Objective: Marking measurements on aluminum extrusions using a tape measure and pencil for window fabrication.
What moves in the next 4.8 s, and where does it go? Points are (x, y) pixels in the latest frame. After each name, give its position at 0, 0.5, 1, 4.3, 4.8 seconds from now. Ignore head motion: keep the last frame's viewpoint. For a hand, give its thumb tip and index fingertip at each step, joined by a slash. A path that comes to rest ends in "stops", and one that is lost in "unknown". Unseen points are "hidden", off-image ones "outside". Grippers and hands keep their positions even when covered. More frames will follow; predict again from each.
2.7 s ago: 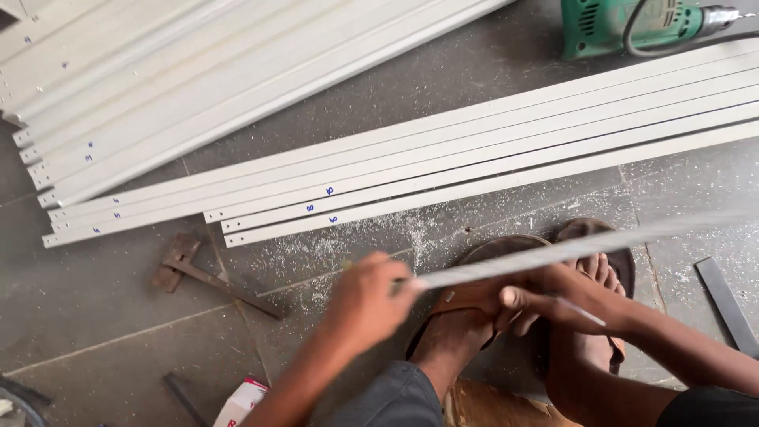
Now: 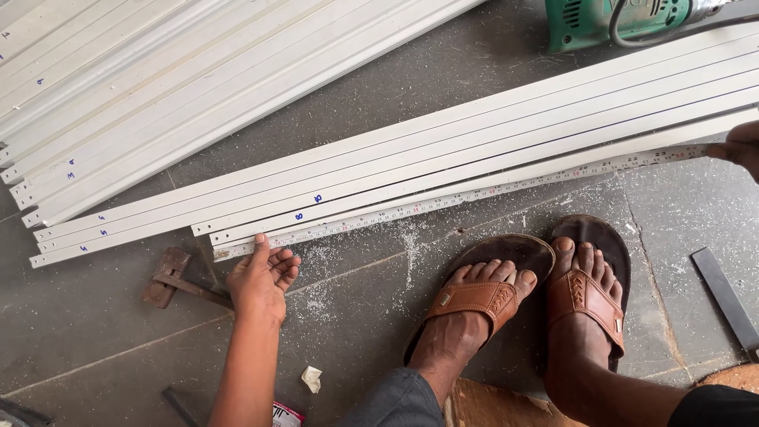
yellow tape measure: (463, 198) (461, 199) (457, 214) hidden hidden
bunch of three short white extrusions: (474, 178) (474, 178) (474, 178) (474, 178) (522, 168)
left hand: (261, 235)/(276, 251) (261, 234)/(275, 252) (272, 247)/(284, 257) (189, 241)/(198, 252) (192, 238)/(214, 239)

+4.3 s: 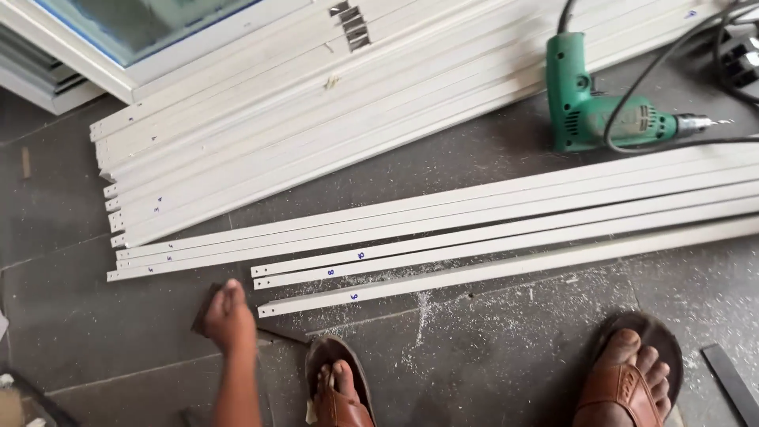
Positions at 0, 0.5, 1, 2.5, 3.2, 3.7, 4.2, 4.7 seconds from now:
bunch of three short white extrusions: (534, 243) (532, 249) (499, 249) (501, 270) (496, 259) stops
left hand: (234, 284)/(238, 296) (237, 282)/(253, 285) (237, 295)/(257, 295) (410, 278)/(403, 260) (405, 279)/(391, 267) (404, 281)/(386, 269) stops

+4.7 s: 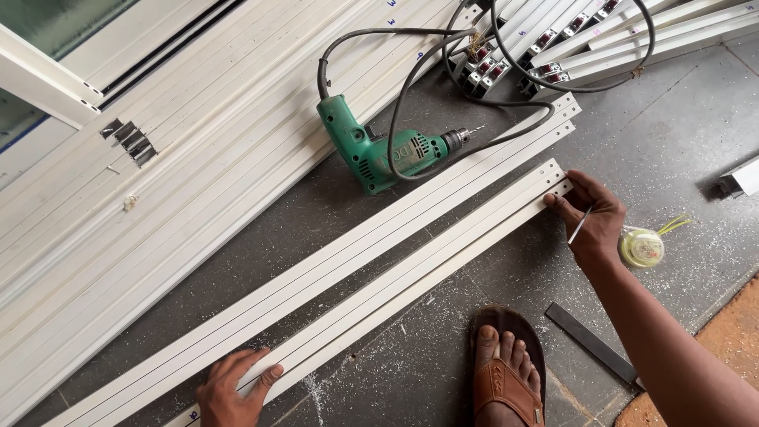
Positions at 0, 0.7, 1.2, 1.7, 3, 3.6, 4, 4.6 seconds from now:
thin marking pencil: (580, 225) hidden hidden hidden (406, 291) (406, 295) stops
black metal try square: (592, 346) (586, 332) (545, 307) (491, 276) (313, 331) (315, 319) stops
bunch of three short white extrusions: (375, 292) (354, 314) (384, 293) (384, 293) (382, 305) stops
left hand: (279, 370)/(264, 365) (274, 371)/(252, 354) (383, 372)/(369, 363) (551, 331)/(527, 319) (333, 394)/(323, 378) (334, 369)/(334, 360) (329, 381)/(337, 355) (337, 384)/(339, 352)
right hand: (549, 198)/(567, 174) (528, 359)/(532, 334) unknown

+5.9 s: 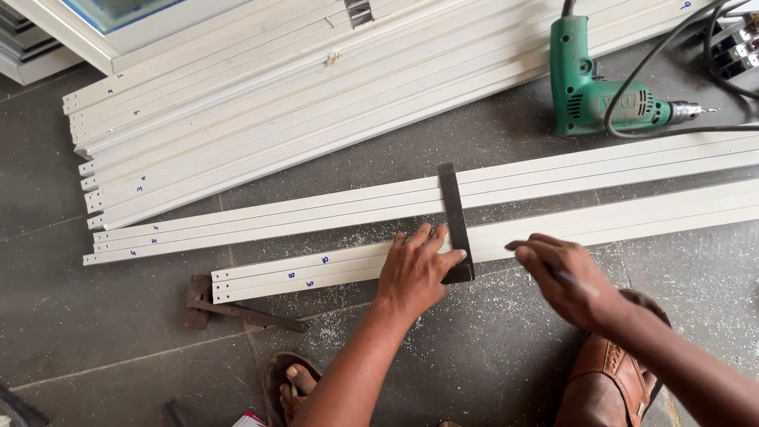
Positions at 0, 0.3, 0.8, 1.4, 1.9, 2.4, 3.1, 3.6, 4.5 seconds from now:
thin marking pencil: (563, 276) (533, 257) (506, 261) (501, 258) (501, 257) (506, 254) (502, 304) (495, 278) (556, 370)
left hand: (449, 290)/(461, 257) (448, 289)/(459, 255) (446, 289)/(452, 259) (447, 292)/(456, 256) (447, 292)/(458, 256) (450, 291)/(460, 255) (449, 289)/(456, 256) (449, 291)/(457, 256) (445, 271)/(457, 262)
right hand: (523, 252)/(509, 242) (490, 254)/(486, 246) (474, 246)/(467, 235) (476, 242)/(468, 239) (478, 242)/(469, 238) (482, 240)/(472, 237) (491, 263)/(470, 256) (484, 251)/(467, 241) (512, 335)/(492, 319)

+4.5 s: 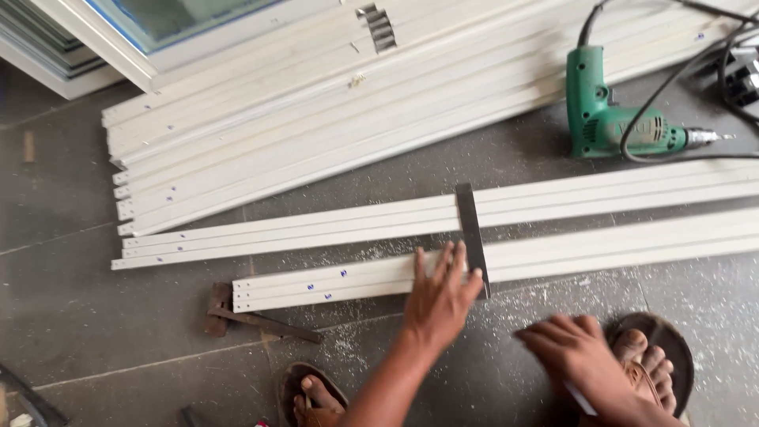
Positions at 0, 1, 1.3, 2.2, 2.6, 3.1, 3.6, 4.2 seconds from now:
thin marking pencil: (575, 394) (589, 249) (582, 240) (750, 405) (687, 355) (611, 295) stops
black metal try square: (472, 237) (502, 374) stops
bunch of three short white extrusions: (516, 259) (518, 257) (517, 239) (487, 214) (487, 214) (500, 216) (502, 215) (502, 209)
bunch of three long white extrusions: (487, 205) (476, 207) (468, 192) (458, 258) (466, 275) (478, 275) stops
left hand: (462, 289)/(474, 281) (420, 219)/(430, 178) (421, 223)/(425, 184) (416, 284)/(424, 243) (422, 294)/(433, 254) (450, 234)/(448, 227) (438, 230)/(444, 231) (441, 234)/(451, 208)
right hand: (530, 357)/(509, 339) (582, 274)/(576, 218) (566, 266)/(571, 215) (692, 392)/(694, 369) (679, 278)/(687, 265) (575, 284)/(577, 255) (574, 283)/(578, 263) (575, 281)/(578, 262)

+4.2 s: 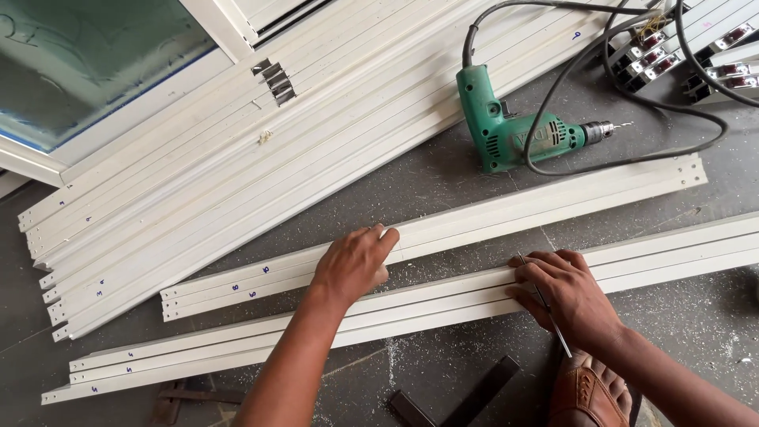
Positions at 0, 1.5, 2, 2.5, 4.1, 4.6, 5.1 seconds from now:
yellow tape measure: hidden hidden hidden hidden (378, 374) (375, 343) (382, 322)
rusty hammer: (193, 395) (193, 395) (166, 405) outside stops
bunch of three short white extrusions: (436, 232) (396, 262) stops
bunch of three long white extrusions: (427, 304) (405, 298) (396, 300) stops
left hand: (378, 273)/(382, 245) (370, 315)/(359, 280) (253, 388)/(221, 369) (216, 393)/(186, 395) (182, 377)/(190, 372) (210, 358)/(211, 361) (250, 347)/(247, 352)

